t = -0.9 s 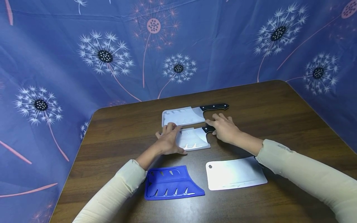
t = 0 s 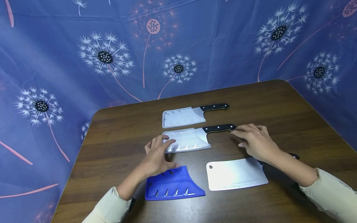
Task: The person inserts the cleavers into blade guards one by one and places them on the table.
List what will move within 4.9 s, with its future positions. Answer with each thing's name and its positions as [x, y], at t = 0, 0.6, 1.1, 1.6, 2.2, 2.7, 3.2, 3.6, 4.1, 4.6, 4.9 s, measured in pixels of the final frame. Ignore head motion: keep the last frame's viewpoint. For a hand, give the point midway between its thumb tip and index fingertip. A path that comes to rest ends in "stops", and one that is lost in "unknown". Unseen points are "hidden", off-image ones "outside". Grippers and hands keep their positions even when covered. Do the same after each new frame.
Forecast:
blue plastic blade guard: [172, 185] [172, 185] [173, 184] [173, 183] [172, 173] [166, 145] [164, 132] stops
large steel cleaver with black handle: [247, 172] [247, 172] [247, 172] [246, 170] [244, 159] [244, 132] [244, 123] [244, 123] [244, 123] [243, 125] [239, 127]
left hand: [180, 153] [180, 176] [180, 184] [179, 184] [178, 173] [171, 145] [170, 133] unknown
right hand: [241, 139] [263, 151] [269, 160] [270, 159] [273, 149] [281, 128] [284, 120] [285, 119] [285, 119] [284, 121] [281, 122]

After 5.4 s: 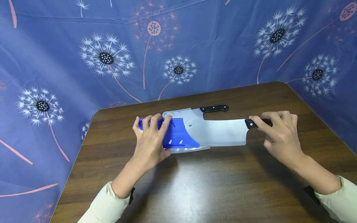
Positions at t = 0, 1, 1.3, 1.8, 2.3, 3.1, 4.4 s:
blue plastic blade guard: [167, 134] [169, 139] [167, 141] [167, 143] stops
large steel cleaver with black handle: [228, 131] [217, 136] [214, 138] [212, 141] [203, 140] [201, 141] [200, 141]
left hand: [173, 134] [176, 139] [174, 141] [175, 143] [179, 145] [177, 146] [182, 144]
right hand: [267, 124] [249, 122] [247, 125] [245, 130] [235, 131] [232, 131] [232, 132]

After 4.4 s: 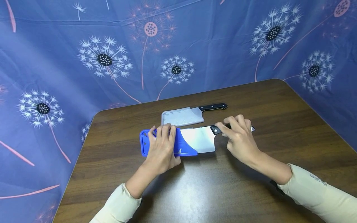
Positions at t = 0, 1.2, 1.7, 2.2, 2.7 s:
blue plastic blade guard: [167, 142] [176, 150] [180, 153] [183, 160] [186, 168]
large steel cleaver with black handle: [198, 139] [193, 144] [196, 147] [199, 155] [202, 163]
left hand: [181, 143] [195, 148] [198, 151] [200, 160] [203, 169]
right hand: [230, 130] [216, 133] [219, 137] [220, 145] [221, 153]

